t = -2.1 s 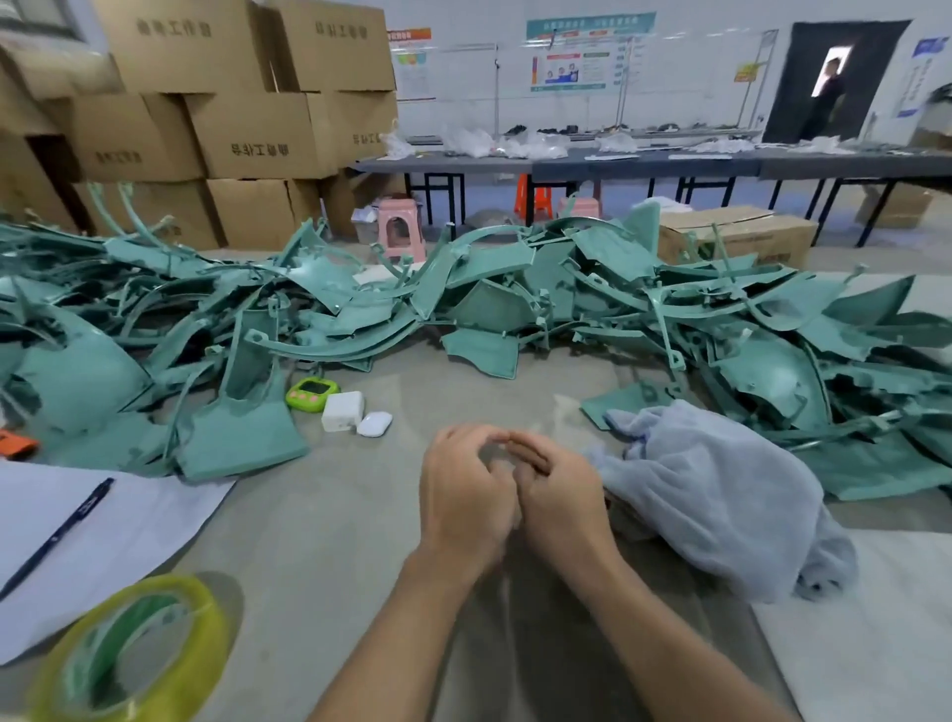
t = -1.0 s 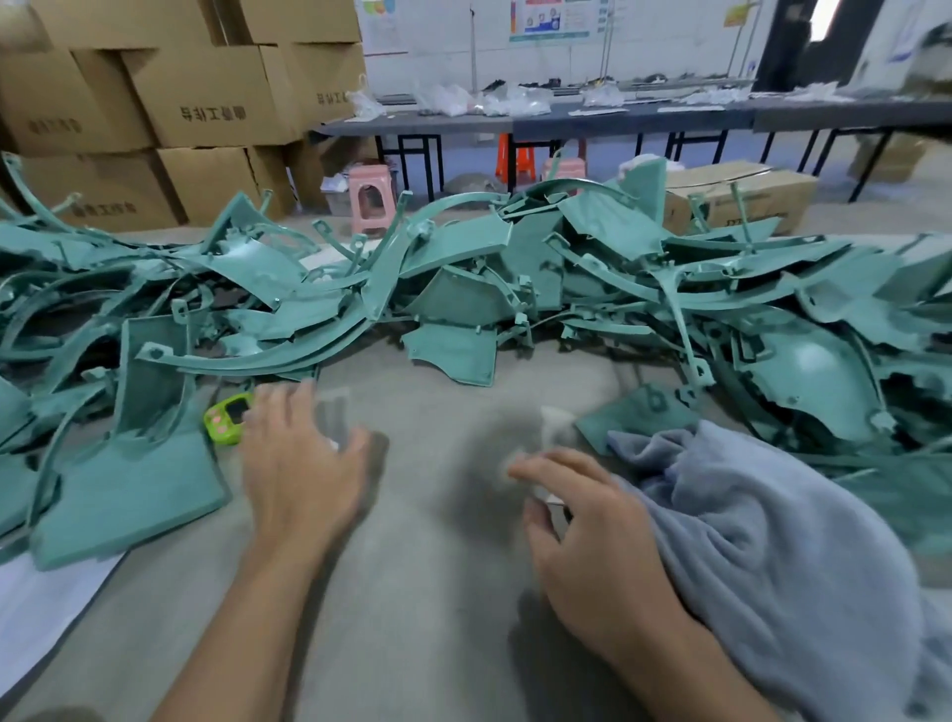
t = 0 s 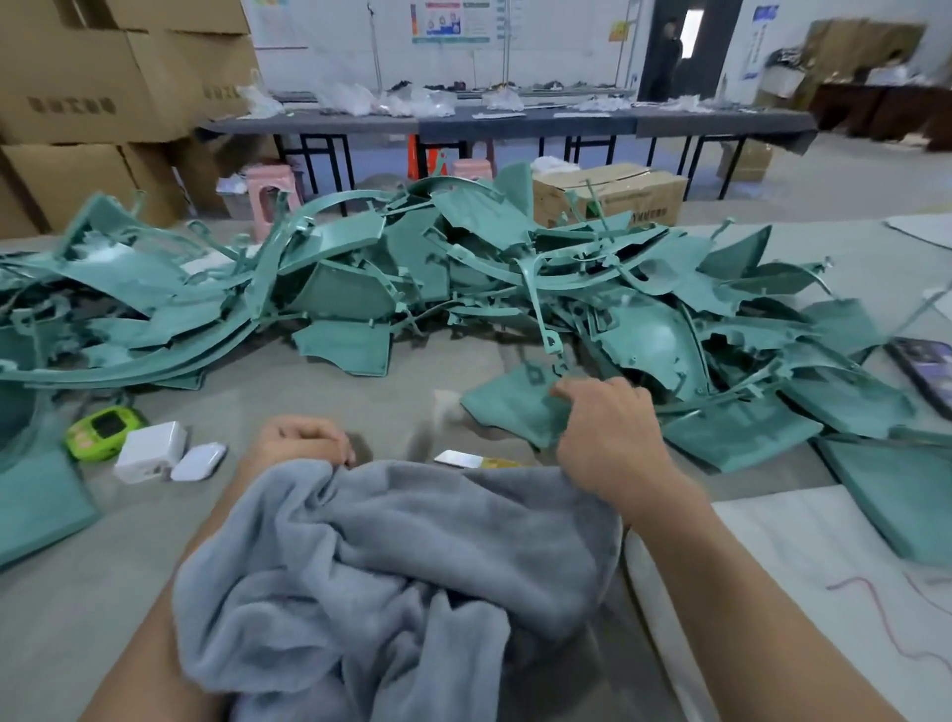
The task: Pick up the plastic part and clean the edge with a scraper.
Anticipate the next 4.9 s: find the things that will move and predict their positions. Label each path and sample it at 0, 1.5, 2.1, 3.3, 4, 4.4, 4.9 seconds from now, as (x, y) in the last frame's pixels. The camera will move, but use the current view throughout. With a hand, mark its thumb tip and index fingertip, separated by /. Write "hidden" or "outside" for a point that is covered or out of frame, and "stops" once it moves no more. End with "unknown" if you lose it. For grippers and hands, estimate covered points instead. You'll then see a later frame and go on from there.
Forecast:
green plastic part with a long curved arm: (524, 405) (262, 377) (385, 429) (393, 430) (390, 431) stops
yellow-handled scraper knife: (480, 462) (487, 465) (461, 423) (419, 444) (455, 424) (477, 414) (405, 447)
left hand: (338, 472)/(346, 479) (228, 406)/(228, 375) (368, 449)/(382, 407) (375, 446)/(389, 414) (375, 440)/(394, 416) (375, 437)/(393, 416) (371, 436)/(389, 429)
right hand: (576, 428)/(553, 391) (503, 465)/(506, 464) (463, 432)/(473, 444) (420, 453)/(434, 465) (448, 426)/(460, 445) (469, 411)/(477, 431) (408, 457)/(431, 473)

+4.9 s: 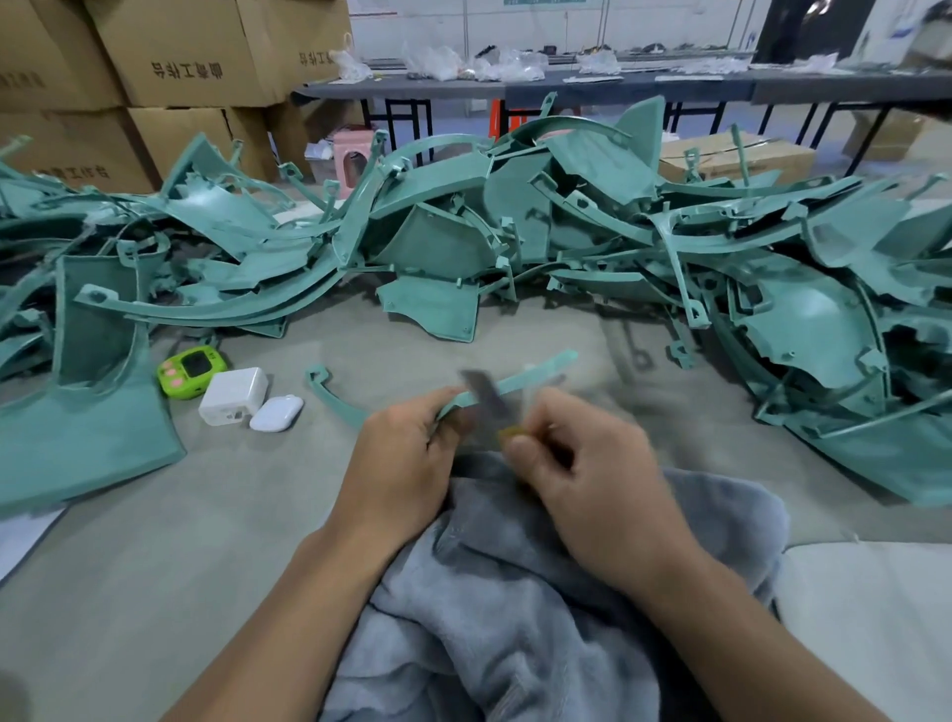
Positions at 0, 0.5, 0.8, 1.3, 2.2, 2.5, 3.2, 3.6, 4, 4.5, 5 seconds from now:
green plastic part with a long curved arm: (476, 395) (522, 413) (510, 433) (520, 430) (380, 397) (332, 386) (490, 401) (486, 395) (476, 403) stops
yellow-handled scraper knife: (503, 423) (629, 397) (598, 409) (592, 406) (640, 385) (647, 377) (470, 437) (463, 440) (506, 416) (550, 395) (544, 405)
left hand: (462, 406)/(482, 401) (484, 432)/(519, 402) (424, 442)/(479, 397) (535, 497)/(539, 375) unknown
right hand: (508, 435)/(536, 459) (625, 379)/(617, 389) (587, 403)/(600, 418) (585, 402)/(587, 417) (629, 380)/(642, 401) (636, 374)/(638, 394) (484, 460)/(508, 481) (480, 457)/(512, 482) (517, 431)/(538, 466) (555, 412)/(577, 445) (551, 415)/(569, 445)

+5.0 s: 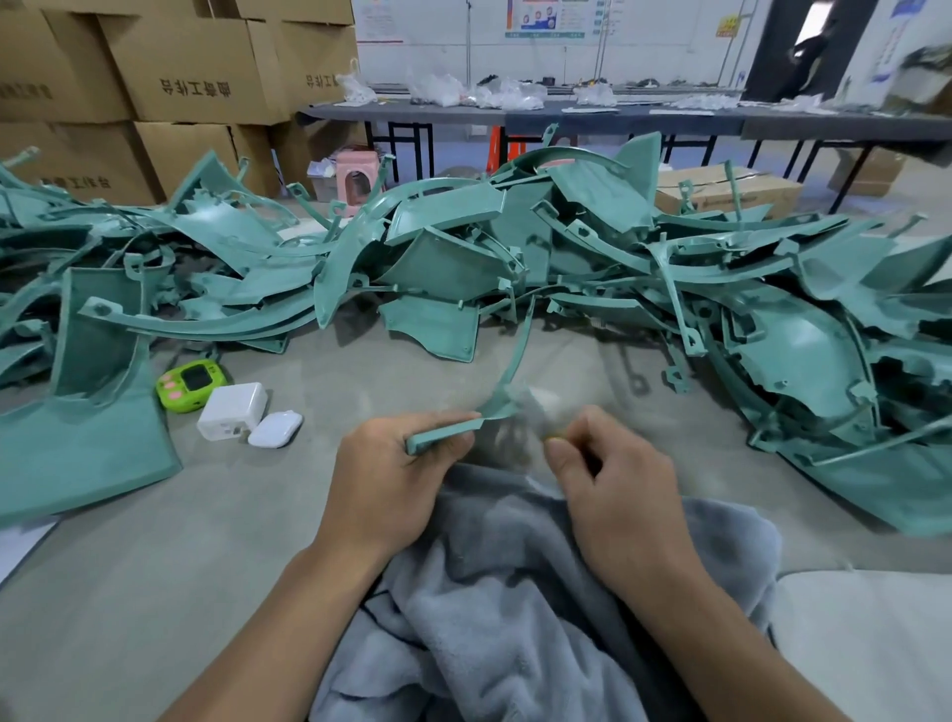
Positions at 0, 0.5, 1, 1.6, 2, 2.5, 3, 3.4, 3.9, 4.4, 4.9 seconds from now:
green plastic part with a long curved arm: (473, 421) (456, 438) (510, 450) (464, 440) (481, 440) (480, 447) (491, 444) (493, 443) (483, 443) (479, 438) (472, 429)
yellow-handled scraper knife: (544, 427) (589, 412) (556, 429) (551, 428) (547, 428) (544, 459) (555, 434) (563, 433) (588, 411) (615, 387) (607, 409)
left hand: (465, 428)/(480, 412) (406, 460)/(437, 420) (459, 455)/(489, 371) (446, 465)/(476, 453) (453, 457)/(480, 451) (446, 469)/(487, 462) (450, 452)/(485, 456) (444, 463)/(479, 462) (440, 458)/(476, 458) (465, 453)/(466, 438) (437, 412)/(411, 350)
right hand: (552, 438)/(569, 468) (585, 414)/(586, 438) (570, 442)/(582, 466) (526, 469)/(547, 496) (559, 442)/(577, 480) (553, 460)/(558, 482) (564, 447)/(575, 472) (576, 441)/(581, 466) (657, 413)/(657, 442) (616, 408)/(615, 432) (603, 415)/(594, 428)

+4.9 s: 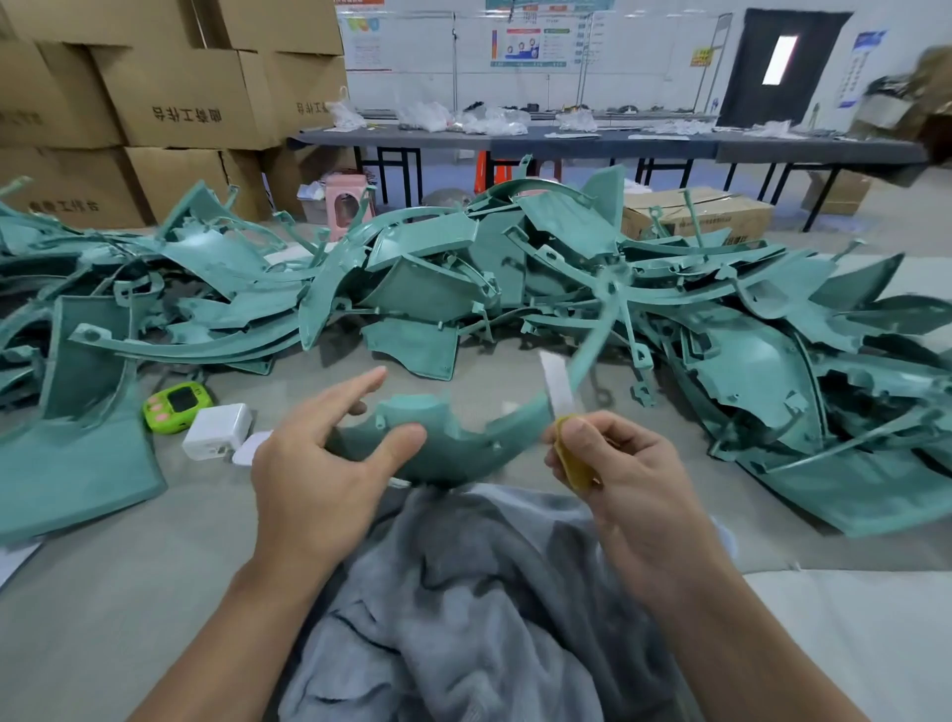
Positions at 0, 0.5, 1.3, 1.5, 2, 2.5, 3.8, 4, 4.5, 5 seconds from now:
green plastic part with a long curved arm: (443, 444) (425, 467) (484, 448) (476, 450) (469, 452) (464, 438) (457, 442) (466, 437) (445, 430) (453, 435)
yellow-handled scraper knife: (567, 423) (519, 459) (566, 425) (539, 429) (548, 413) (595, 422) (496, 423) (589, 413) (518, 431) (558, 412)
left hand: (410, 428)/(387, 371) (401, 405)/(407, 422) (446, 477)/(473, 417) (439, 474)/(472, 424) (450, 459)/(474, 431) (430, 453)/(451, 424) (432, 451)/(452, 447) (446, 445)/(453, 432) (417, 462)/(425, 461) (424, 469)/(440, 443)
right hand: (562, 429)/(555, 441) (501, 462)/(515, 483) (553, 430)/(549, 428) (539, 437)/(534, 449) (551, 431)/(553, 459) (589, 419)/(591, 453) (520, 438)/(532, 474) (597, 420)/(597, 454) (531, 443)/(538, 466) (573, 423)/(577, 449)

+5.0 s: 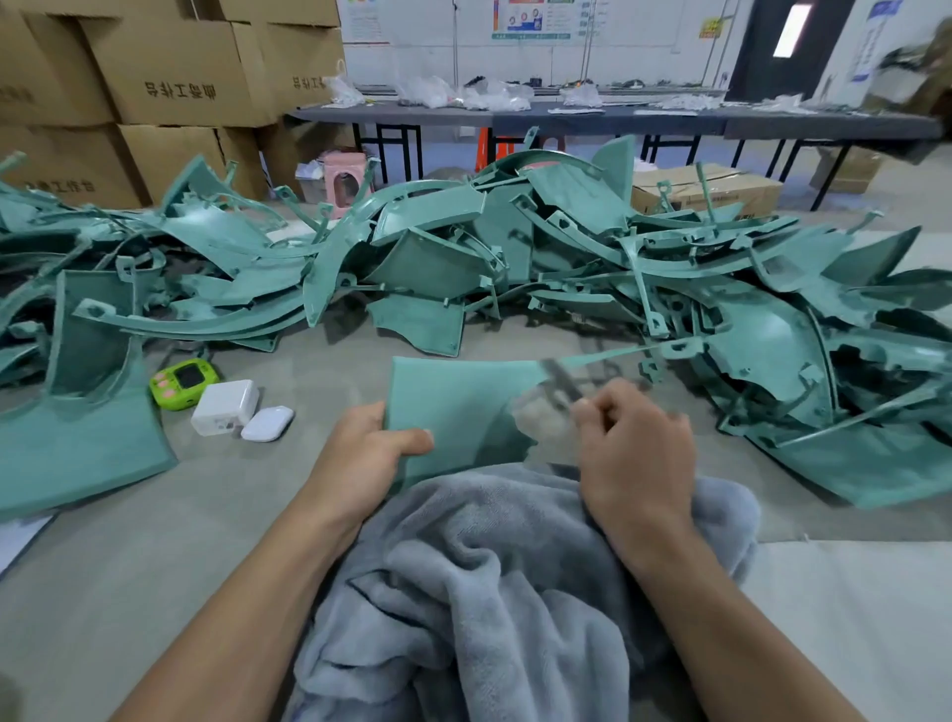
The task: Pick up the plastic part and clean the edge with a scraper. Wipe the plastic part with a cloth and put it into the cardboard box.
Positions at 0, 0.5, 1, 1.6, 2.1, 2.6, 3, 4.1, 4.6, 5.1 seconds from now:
grey cloth: (491, 588) (491, 588) (491, 588) (491, 588) (491, 588) (491, 588) (491, 588) (478, 565) (555, 506) (534, 560)
green plastic part with a long curved arm: (461, 409) (398, 356) (426, 347) (570, 400) (476, 432) (472, 444) (485, 457) (459, 291) (441, 390) (435, 389)
yellow-handled scraper knife: (567, 386) (556, 410) (575, 413) (624, 430) (613, 402) (573, 452) (555, 428) (629, 421) stops
left hand: (433, 443)/(448, 418) (371, 375)/(350, 363) (372, 393)/(416, 365) (500, 430)/(474, 352) (398, 428)/(447, 410) (422, 447)/(462, 422) (437, 447)/(474, 431) (402, 320)/(420, 286) (430, 426)/(424, 423) (417, 390)/(481, 403)
right hand: (581, 397)/(586, 422) (569, 417)/(571, 448) (577, 402)/(569, 431) (595, 407)/(592, 414) (601, 393)/(598, 404) (564, 447)/(579, 460) (557, 435)/(570, 451) (461, 570)/(450, 455) (623, 386)/(643, 342) (449, 474)/(444, 402)

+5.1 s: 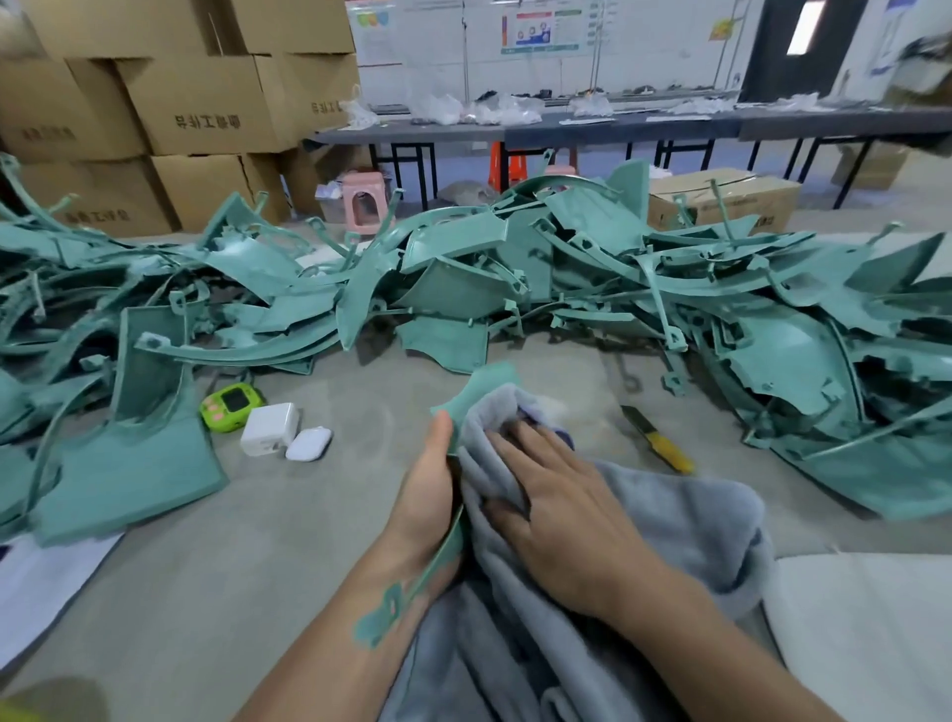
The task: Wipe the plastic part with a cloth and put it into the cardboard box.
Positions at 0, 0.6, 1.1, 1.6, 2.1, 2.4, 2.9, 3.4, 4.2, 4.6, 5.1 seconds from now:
grey cloth: (573, 573) (558, 565) (543, 565) (548, 601) (549, 612) (549, 612) (549, 612) (536, 614) (541, 606) (553, 625) (540, 596)
green plastic part with a long curved arm: (469, 409) (471, 414) (458, 459) (473, 437) (461, 425) (457, 428) (456, 431) (450, 418) (450, 413) (531, 407) (480, 369)
left hand: (451, 411)/(512, 422) (428, 412)/(506, 431) (442, 411)/(480, 426) (422, 402)/(476, 415) (412, 395)/(459, 402) (409, 398)/(453, 407) (410, 403)/(457, 409) (401, 403)/(450, 425) (425, 427)/(435, 427) (492, 418)/(473, 483) (508, 407)/(526, 385)
right hand: (485, 491)/(477, 422) (472, 482)/(462, 472) (477, 425)/(478, 414) (489, 540)/(468, 509) (579, 476)/(572, 428) (584, 468)/(583, 414) (502, 534)/(497, 452) (452, 523)/(477, 534) (564, 428)/(579, 465) (529, 453)/(525, 439) (478, 474)/(466, 416)

